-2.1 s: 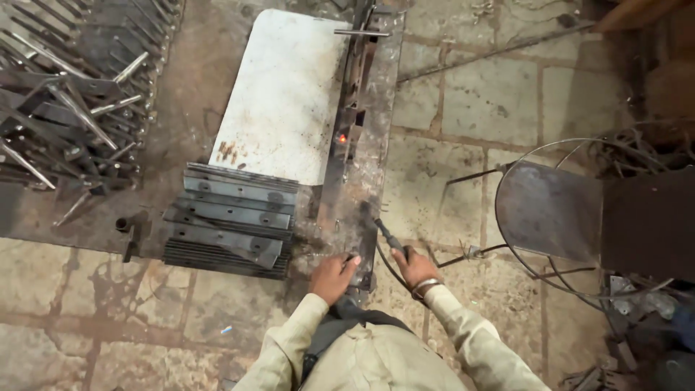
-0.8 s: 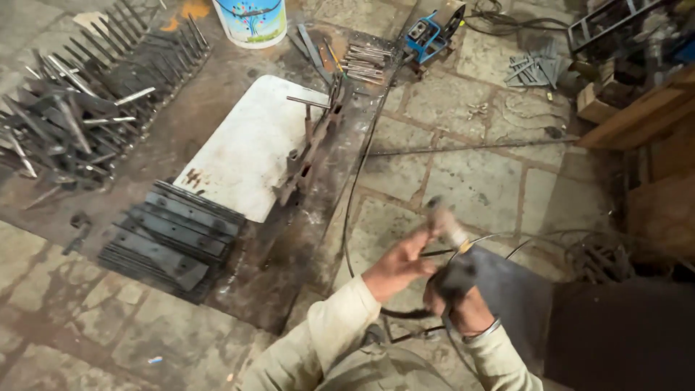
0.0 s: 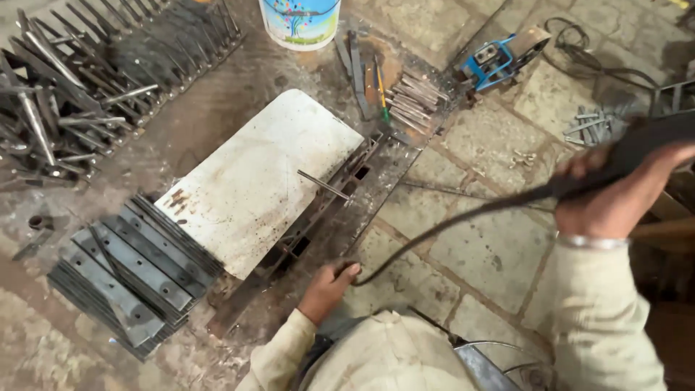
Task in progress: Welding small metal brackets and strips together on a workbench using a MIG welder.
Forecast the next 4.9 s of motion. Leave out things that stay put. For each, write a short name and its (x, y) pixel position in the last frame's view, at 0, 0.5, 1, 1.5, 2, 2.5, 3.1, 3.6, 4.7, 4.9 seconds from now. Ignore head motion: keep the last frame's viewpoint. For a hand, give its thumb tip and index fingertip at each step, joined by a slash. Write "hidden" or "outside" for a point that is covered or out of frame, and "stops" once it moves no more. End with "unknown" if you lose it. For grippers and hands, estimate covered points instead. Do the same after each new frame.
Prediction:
MIG welding torch: (635, 152) outside outside (299, 152) (306, 162) (303, 171) stops
left hand: (354, 267)/(358, 263) (329, 250)/(326, 256) (340, 197)/(324, 200) (329, 170)/(317, 177) (326, 175)/(317, 184) (322, 174)/(314, 186) (322, 175)/(315, 189) (324, 181)/(320, 195) (322, 175)/(315, 190) (322, 177)/(314, 191)
right hand: (689, 165)/(627, 139) (455, 9)/(455, 5) (306, 8)/outside (310, 144)/(294, 144) (316, 154)/(301, 151) (313, 166)/(301, 157) (313, 170)/(299, 161) (314, 171)/(301, 163) (313, 168)/(302, 160) (314, 170)/(299, 165)

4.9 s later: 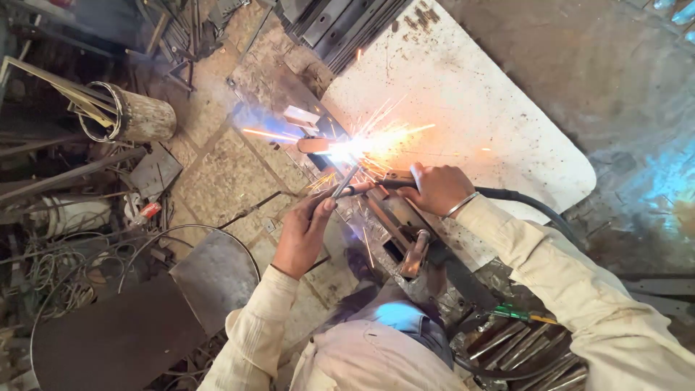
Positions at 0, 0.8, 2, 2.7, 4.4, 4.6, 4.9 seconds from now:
MIG welding torch: (399, 177) (398, 178) (401, 176) (400, 176) hidden hidden (596, 319)
steel clamp T-handle: (344, 182) (344, 182) (344, 182) (344, 182) (360, 178) (354, 186) (352, 183)
left hand: (330, 201)/(332, 188) (330, 202)/(333, 190) (328, 202)/(330, 192) (328, 200)/(331, 188) (344, 200)/(359, 165) (340, 201)/(354, 171) (336, 201)/(345, 173)

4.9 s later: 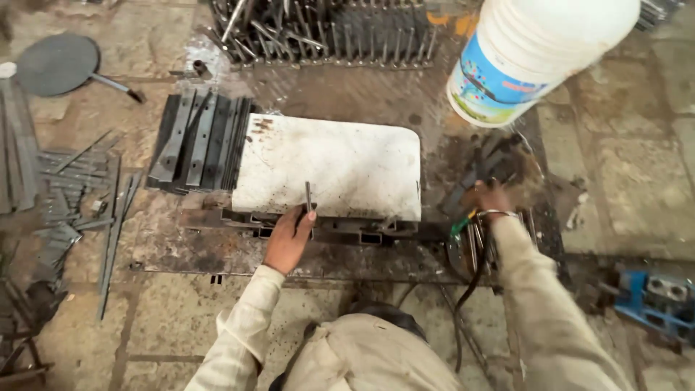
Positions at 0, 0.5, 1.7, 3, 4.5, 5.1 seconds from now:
MIG welding torch: (485, 185) (447, 201) (453, 201) stops
left hand: (310, 216)/(297, 208) (309, 221)/(295, 215) (256, 226)/(257, 212) (255, 224)/(257, 210) (269, 229)/(260, 206) (260, 220)/(245, 205)
right hand: (478, 182)/(489, 188) (451, 196)/(463, 192) (307, 214)/(302, 199) (309, 231)/(296, 222) (370, 260)/(389, 257) (376, 228)/(389, 216)

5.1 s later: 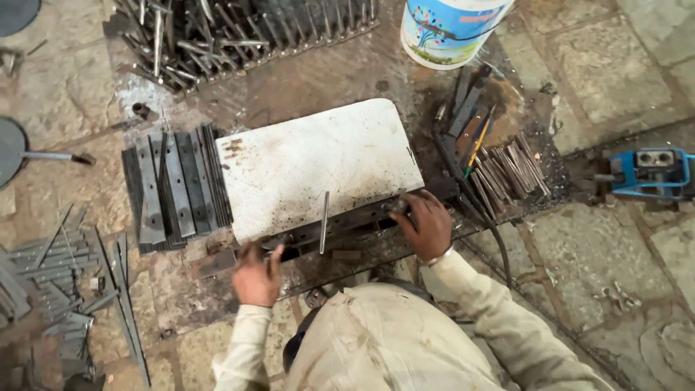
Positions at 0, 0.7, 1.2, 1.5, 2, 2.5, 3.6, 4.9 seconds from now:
welded bracket with two rods: (335, 225) (335, 225) (335, 225) (335, 225) (347, 235) (300, 138) (290, 143) (320, 176)
left hand: (274, 246)/(252, 237) (258, 284)/(266, 293) (194, 271)/(203, 267) (278, 196)/(278, 189) (327, 237)/(325, 233) (278, 143)/(277, 145) (262, 198)/(255, 208) (260, 176)/(250, 189)
right hand: (392, 211)/(401, 194) (438, 220)/(439, 226) (447, 169)/(449, 166) (358, 195)/(355, 185) (362, 229)/(361, 221) (317, 125)/(317, 120) (344, 163)/(359, 155) (375, 142)/(383, 143)

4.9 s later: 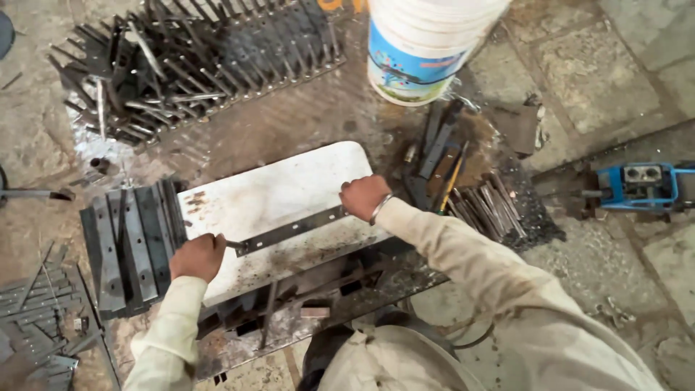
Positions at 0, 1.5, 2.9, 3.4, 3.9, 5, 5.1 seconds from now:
welded bracket with two rods: (291, 229) (526, 211) hidden (129, 67) (148, 63) stops
left hand: (223, 238)/(214, 251) (299, 270)/(288, 272) unknown
right hand: (344, 198)/(354, 197) (513, 157)/(525, 152) unknown

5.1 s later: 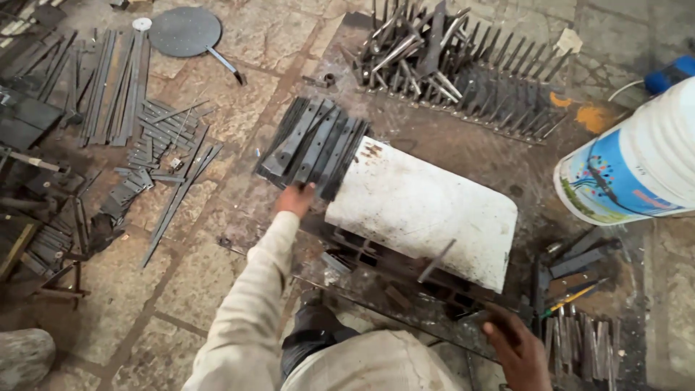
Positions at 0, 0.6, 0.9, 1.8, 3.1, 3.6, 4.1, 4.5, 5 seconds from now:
flat steel strip with holes: (320, 147) (320, 147) (334, 135) (308, 150) (567, 305) (540, 253) (494, 199) (480, 187) (451, 206)
left hand: (313, 184)/(304, 187) (330, 182)/(321, 186) (333, 184)/(322, 184) (289, 186)/(286, 185) (424, 259)/(424, 261) (417, 197)/(421, 204) (399, 172)/(395, 184) (401, 185)/(398, 189) (385, 208)/(378, 212)
right hand: (487, 326)/(490, 308) (418, 265)/(426, 254) (408, 256)/(416, 244) (417, 268)/(425, 255) (611, 308)/(607, 298) (581, 293)/(583, 289) (560, 248)/(552, 252) (540, 235)/(537, 235) (483, 255)/(484, 257)

